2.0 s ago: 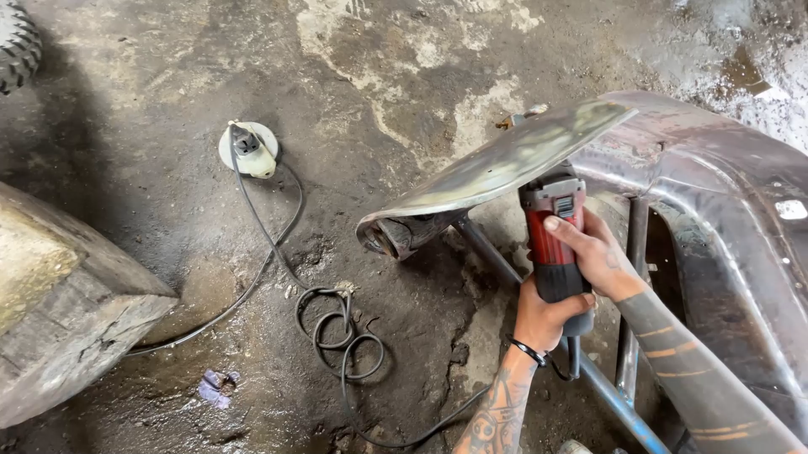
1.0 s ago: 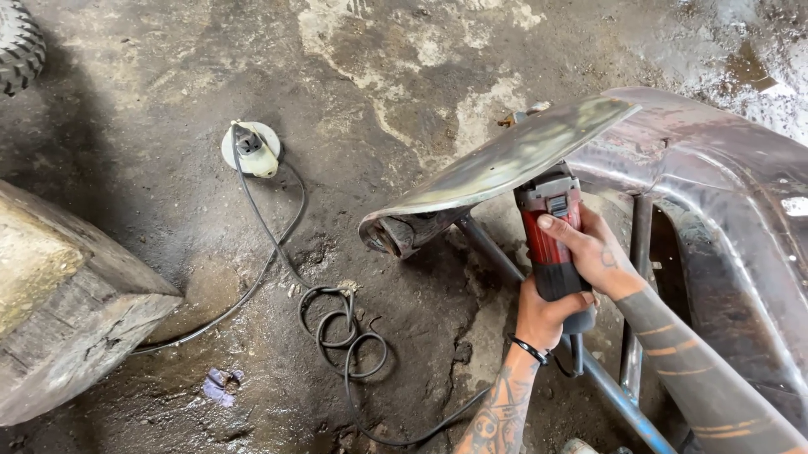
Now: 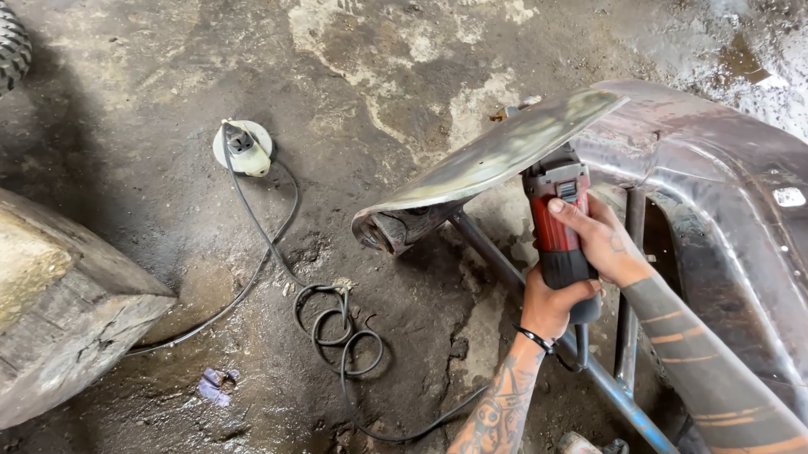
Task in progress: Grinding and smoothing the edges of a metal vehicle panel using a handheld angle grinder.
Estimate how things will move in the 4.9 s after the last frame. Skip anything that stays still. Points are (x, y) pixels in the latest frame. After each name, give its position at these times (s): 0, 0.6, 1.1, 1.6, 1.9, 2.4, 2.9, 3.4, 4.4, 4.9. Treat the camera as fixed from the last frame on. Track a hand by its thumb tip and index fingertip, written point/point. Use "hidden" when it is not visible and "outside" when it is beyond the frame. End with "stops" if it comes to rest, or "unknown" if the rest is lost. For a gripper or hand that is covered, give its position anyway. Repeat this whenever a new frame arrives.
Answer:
right hand: (537, 201)/(544, 219) (549, 184)/(550, 201) (536, 187)/(537, 208) (539, 183)/(543, 203) (537, 187)/(542, 207) (536, 189)/(541, 208) (535, 190)/(540, 208) (527, 190)/(532, 208) (546, 193)/(542, 211) (546, 191)/(544, 212)

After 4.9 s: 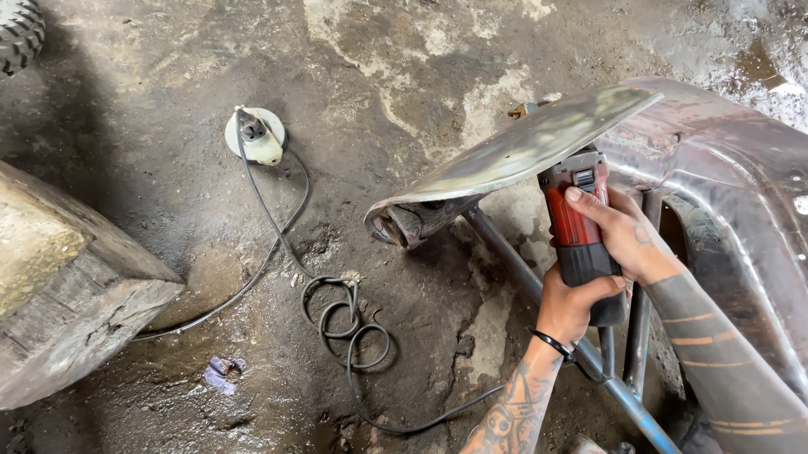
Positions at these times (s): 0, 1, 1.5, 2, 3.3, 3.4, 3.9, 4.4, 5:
red and black angle grinder: (581, 224) (576, 221) (574, 220) (574, 224) (573, 216) (568, 217) (568, 216) (569, 213) (563, 216)
left hand: (619, 279)/(606, 272) (618, 277)/(597, 263) (618, 273)/(599, 263) (623, 282)/(602, 268) (612, 268)/(593, 256) (609, 270)/(587, 256) (601, 269)/(585, 259) (604, 262)/(586, 254) (593, 266)/(578, 261)
right hand: (569, 190)/(565, 211) (550, 186)/(553, 205) (548, 182)/(549, 204) (554, 190)/(552, 206) (551, 170)/(548, 192) (543, 177)/(541, 198) (544, 174)/(540, 195) (544, 167)/(540, 192) (538, 168)/(535, 191)

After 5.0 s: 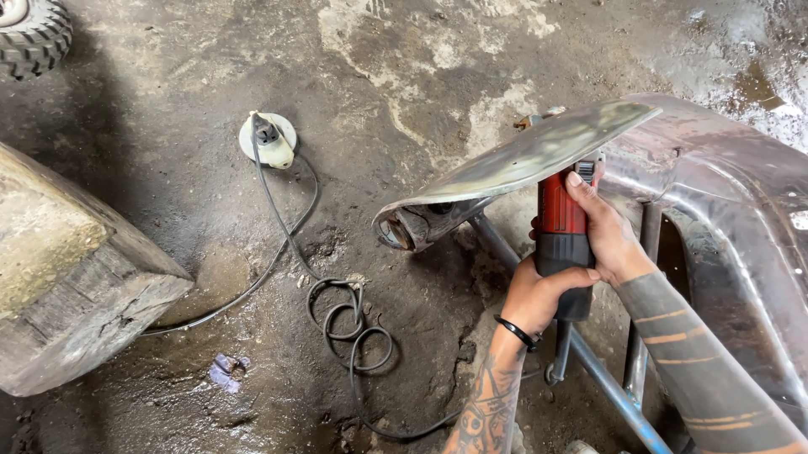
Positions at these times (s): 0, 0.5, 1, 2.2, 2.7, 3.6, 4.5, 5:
red and black angle grinder: (564, 223) (565, 223) (561, 226) (545, 225) (570, 220) (579, 233) (594, 229) (588, 230)
left hand: (594, 272)/(579, 268) (600, 268)/(581, 261) (587, 273)/(576, 268) (569, 275)/(558, 273) (592, 266)/(582, 263) (604, 285)/(594, 274) (623, 288)/(605, 272) (630, 283)/(612, 272)
right hand: (541, 176)/(538, 198) (540, 172)/(540, 197) (542, 174)/(541, 195) (534, 170)/(531, 189) (557, 167)/(552, 188) (579, 199)/(573, 213) (578, 204)/(576, 215) (562, 216)/(574, 209)

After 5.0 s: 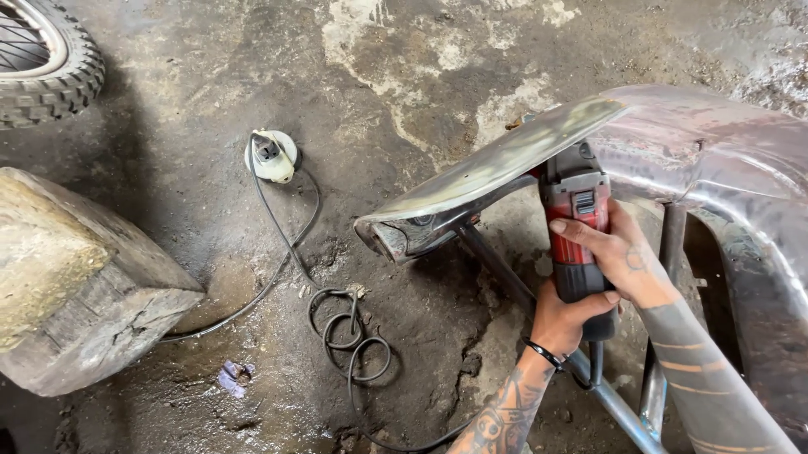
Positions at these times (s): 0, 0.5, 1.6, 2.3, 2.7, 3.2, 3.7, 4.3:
left hand: (626, 298)/(610, 285) (608, 300)/(602, 284) (609, 300)/(604, 281) (615, 294)/(609, 283) (614, 297)/(606, 279) (621, 296)/(617, 291) (612, 295)/(603, 274) (608, 298)/(600, 269)
right hand: (538, 225)/(558, 216) (543, 248)/(564, 215) (546, 246)/(568, 220) (546, 242)/(565, 218) (547, 245)/(567, 221) (557, 237)/(578, 214) (545, 245)/(562, 216) (541, 249)/(559, 222)

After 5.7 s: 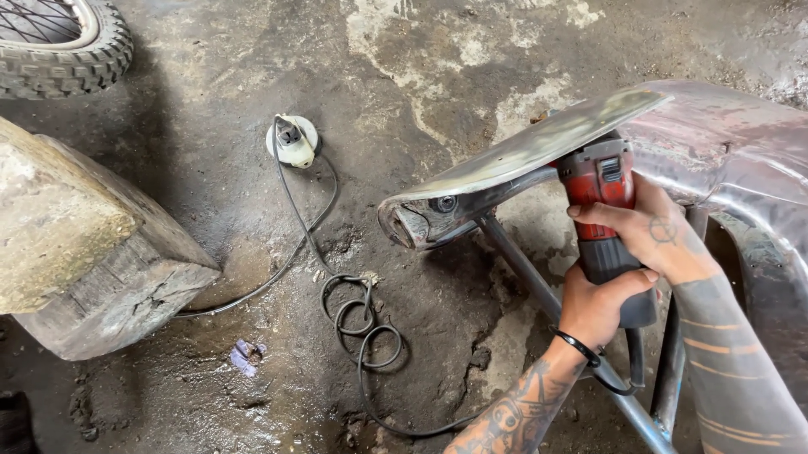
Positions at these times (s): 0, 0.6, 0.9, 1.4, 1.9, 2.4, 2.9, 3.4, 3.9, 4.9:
left hand: (650, 273)/(640, 270) (646, 273)/(636, 274) (647, 274)/(637, 275) (642, 277)/(637, 277) (643, 276)/(635, 273) (640, 277)/(626, 266) (635, 279)/(621, 270) (637, 278)/(624, 267) (641, 275)/(628, 265) (650, 273)/(636, 264)

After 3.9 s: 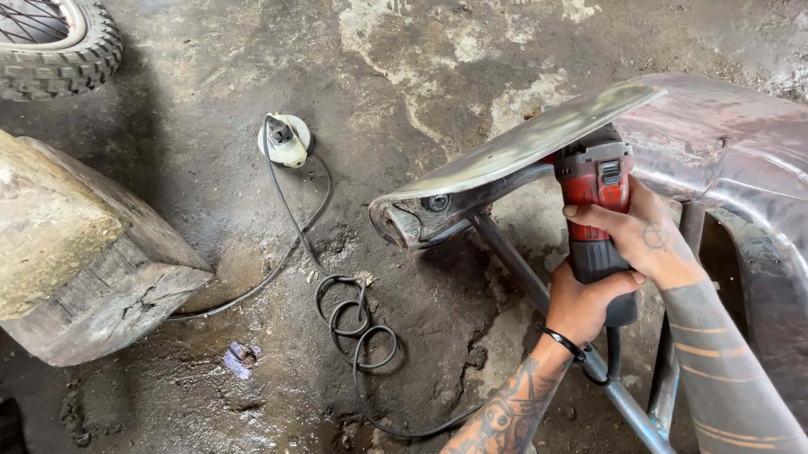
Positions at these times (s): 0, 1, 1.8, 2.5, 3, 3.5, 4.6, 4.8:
left hand: (637, 274)/(624, 264) (646, 272)/(632, 263) (649, 269)/(633, 259) (650, 270)/(633, 260) (645, 274)/(639, 269) (636, 282)/(633, 280) (634, 286)/(629, 275) (634, 286)/(628, 275)
right hand: (573, 211)/(581, 199) (577, 209)/(582, 185) (573, 214)/(578, 194) (577, 211)/(581, 194) (577, 211)/(591, 196) (573, 217)/(600, 197) stops

